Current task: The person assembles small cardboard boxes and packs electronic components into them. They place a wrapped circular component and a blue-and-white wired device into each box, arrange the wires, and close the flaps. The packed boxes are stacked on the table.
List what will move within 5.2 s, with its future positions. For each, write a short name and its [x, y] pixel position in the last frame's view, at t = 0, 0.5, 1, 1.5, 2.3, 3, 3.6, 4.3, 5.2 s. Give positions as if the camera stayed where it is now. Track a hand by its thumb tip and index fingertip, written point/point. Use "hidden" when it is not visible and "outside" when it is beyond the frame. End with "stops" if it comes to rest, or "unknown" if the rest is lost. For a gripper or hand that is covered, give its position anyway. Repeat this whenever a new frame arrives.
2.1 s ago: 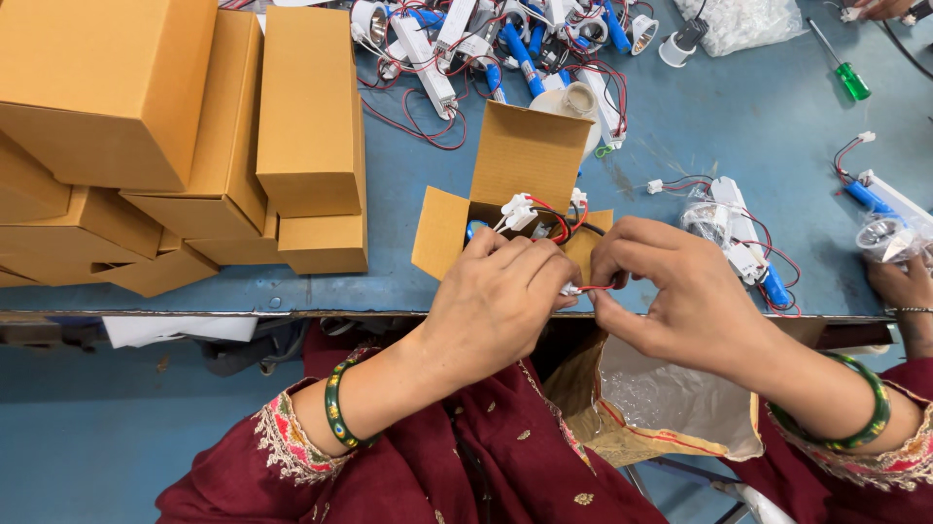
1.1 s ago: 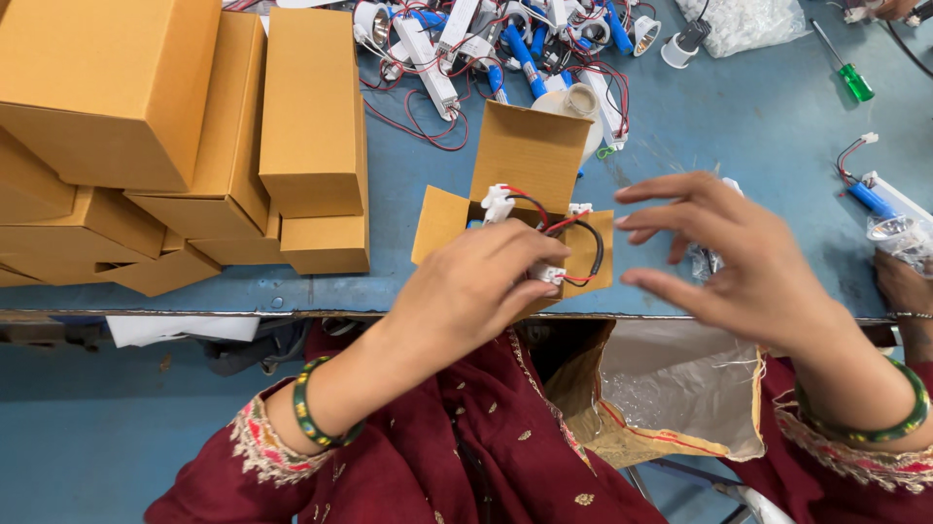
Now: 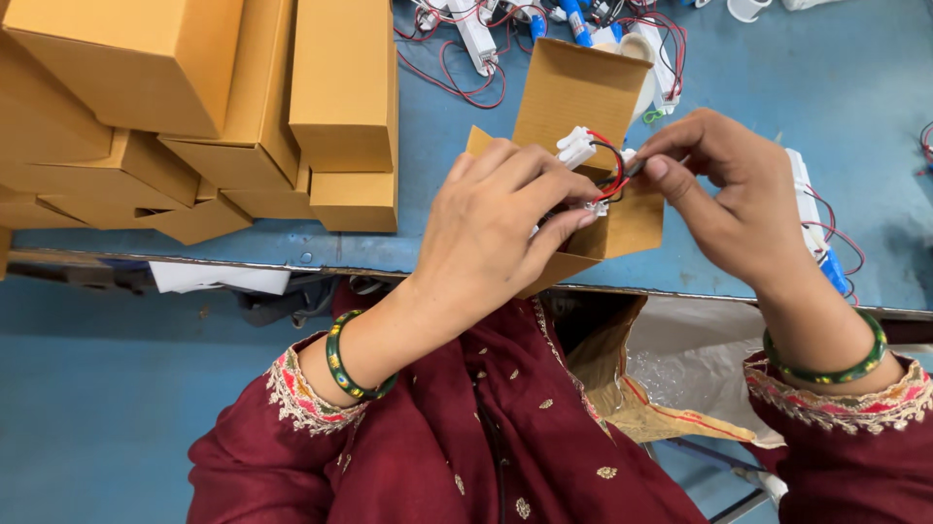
blue-and-white device with red and black wires: [595, 178] [598, 180] [595, 180] [575, 188] [551, 204] [543, 214] [520, 191] [517, 205] [513, 215]
left hand: [587, 219]/[585, 196] [590, 231]/[587, 208] [616, 228]/[595, 208] [593, 218]/[566, 225] [562, 211]/[566, 146] [548, 267]/[547, 132] [536, 218]/[529, 131] [509, 247]/[500, 112] [506, 240]/[538, 153]
right hand: [652, 164]/[646, 154] [627, 204]/[622, 192] [624, 205]/[621, 184] [624, 195]/[613, 179] [614, 227]/[619, 194] [613, 190]/[616, 169] [557, 191]/[548, 173] [556, 196]/[550, 180] [554, 273]/[544, 261]

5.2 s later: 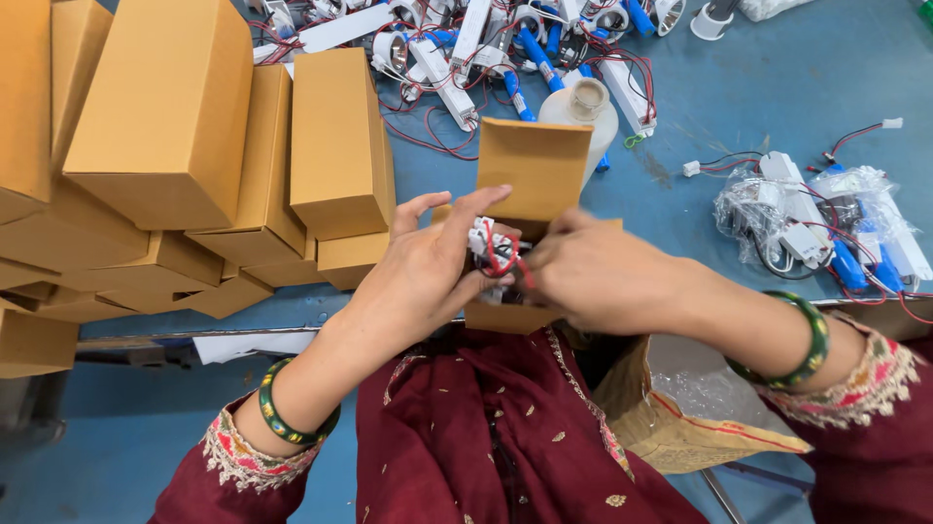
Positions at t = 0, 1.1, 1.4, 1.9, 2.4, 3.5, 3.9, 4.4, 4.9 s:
blue-and-white device with red and black wires: [499, 255] [570, 259] [550, 244] [561, 251] [535, 233] [532, 225] [538, 227] stops
left hand: [494, 279]/[506, 198] [525, 270]/[531, 240] [509, 258]/[514, 230] [537, 276]/[529, 237] [525, 280]/[516, 187] [542, 278]/[537, 256] [550, 285]/[543, 263] [557, 284]/[555, 263] [575, 286]/[569, 266]
right hand: [549, 304]/[539, 293] [623, 315]/[603, 287] [625, 302]/[604, 282] [621, 279]/[575, 276] [587, 237]/[587, 234] [585, 261]/[586, 248] [593, 260]/[588, 248] [600, 278]/[596, 262] [614, 284]/[611, 267]

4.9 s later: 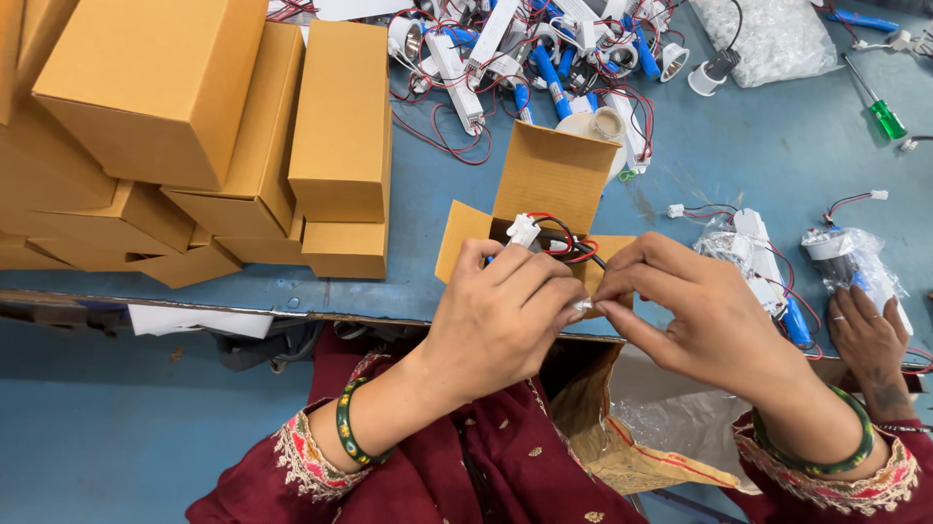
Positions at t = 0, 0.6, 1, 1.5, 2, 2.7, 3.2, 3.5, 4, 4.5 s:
right hand: [609, 313]/[608, 296] [608, 318]/[608, 303] [620, 300]/[609, 278] [600, 299]/[605, 288] [596, 301]/[602, 291] [599, 297]/[605, 282] [603, 305]/[609, 287] [598, 307]/[604, 288] [608, 306]/[601, 283] [599, 298]/[601, 283]

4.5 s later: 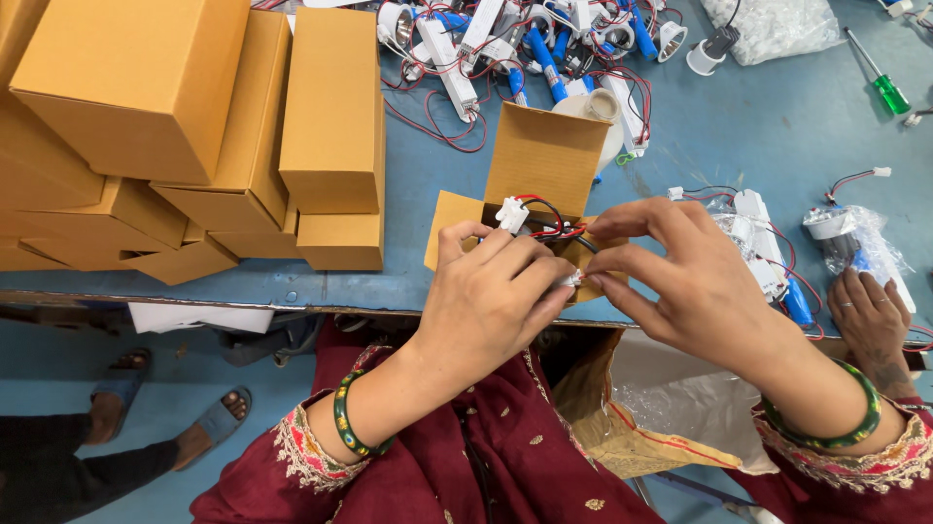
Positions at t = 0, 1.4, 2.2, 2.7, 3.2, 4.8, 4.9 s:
blue-and-white device with red and black wires: [542, 229] [539, 247] [559, 235] [530, 280] [524, 266] stops
stack of closed cardboard boxes: [32, 160] [32, 160] [32, 160] [32, 160] [32, 160] outside [698, 33]
left hand: [570, 290]/[563, 273] [526, 268]/[514, 254] [534, 268]/[537, 261] [518, 242]/[527, 227] outside outside outside
right hand: [597, 283]/[598, 268] [597, 296]/[571, 271] [610, 318]/[603, 266] [607, 292]/[628, 200] [367, 39]/[366, 48] unknown

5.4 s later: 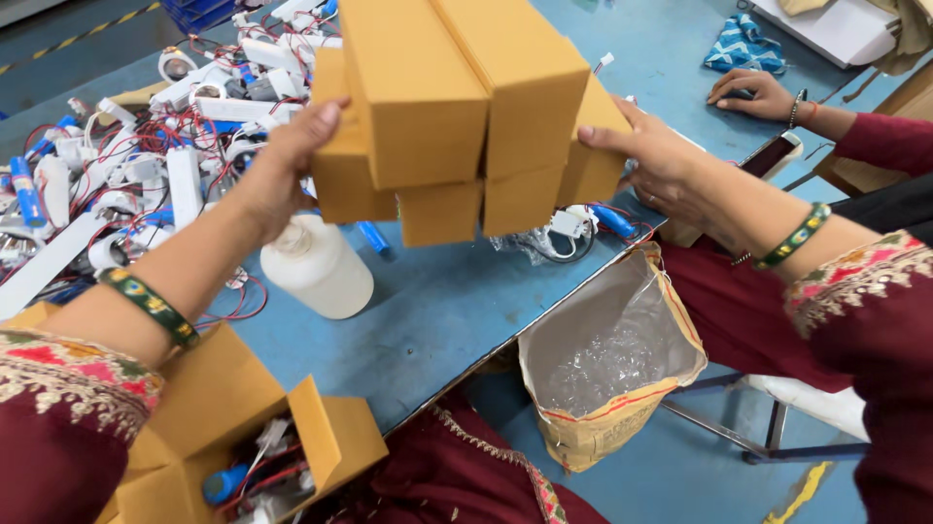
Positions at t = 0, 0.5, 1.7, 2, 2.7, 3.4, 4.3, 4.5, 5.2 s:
small cardboard box with open flaps: [241, 451] [241, 451] [241, 451] [241, 451] [279, 423] [306, 413] [308, 406] [316, 411] [348, 390]
blue-and-white device with red and black wires: [255, 473] [255, 473] [255, 473] [255, 473] [255, 473] [255, 473] [255, 473] [255, 473] [288, 442]
stack of closed cardboard boxes: [459, 124] [468, 166] [414, 196] stops
left hand: [328, 112]/[347, 104] [416, 218]/[374, 195] outside outside/[163, 508] [299, 475]/[292, 440] [306, 409]/[294, 356] [319, 462]/[178, 414] [227, 498]/[169, 433] [304, 451]/[276, 439]
right hand: [584, 132]/[575, 105] [575, 145]/[578, 114] [443, 405]/[438, 311] [388, 466]/[414, 353] [355, 461]/[347, 401] [367, 486]/[367, 382] [380, 478]/[357, 409] [373, 461]/[372, 382] [379, 475]/[407, 382]

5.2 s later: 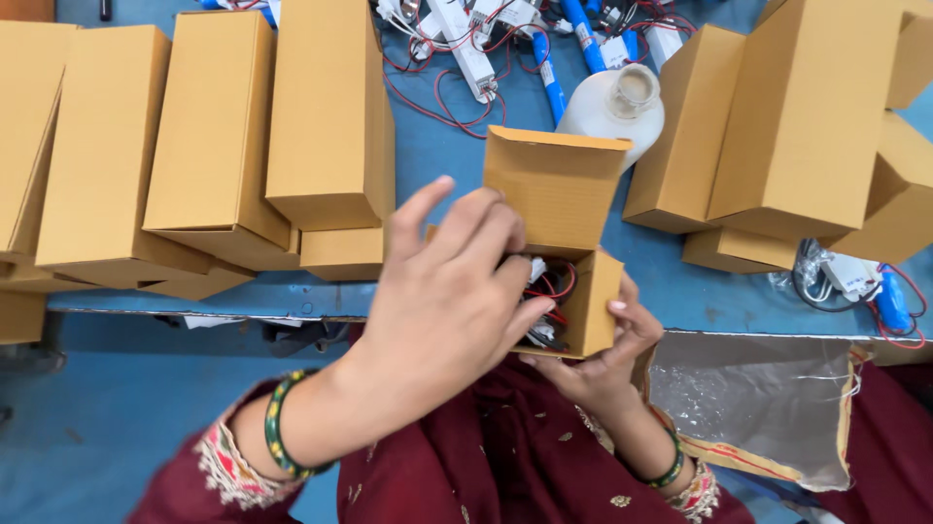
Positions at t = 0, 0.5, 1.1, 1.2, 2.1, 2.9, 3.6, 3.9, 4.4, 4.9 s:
small cardboard box with open flaps: [547, 269] [527, 268] [517, 272] [516, 271] [530, 272] [546, 327] [559, 322] [565, 326] [582, 312] [588, 303]
blue-and-white device with red and black wires: [547, 291] [542, 294] [534, 295] [535, 295] [539, 299] [554, 348] [557, 339] [537, 318] hidden hidden
left hand: [529, 302]/[509, 273] [511, 280]/[505, 264] [505, 295]/[506, 272] [503, 298]/[507, 273] [518, 308]/[512, 276] [519, 364]/[526, 350] [518, 356]/[510, 331] [530, 358]/[535, 312] [554, 396]/[545, 386] [554, 352]/[551, 339]
right hand: [522, 354]/[613, 305] [511, 352]/[598, 305] [509, 354]/[591, 307] [509, 355]/[591, 308] [516, 356]/[602, 307] [537, 355]/[605, 362] [561, 344]/[616, 357] [567, 343]/[622, 362] [567, 356]/[625, 348] [574, 372]/[625, 333]

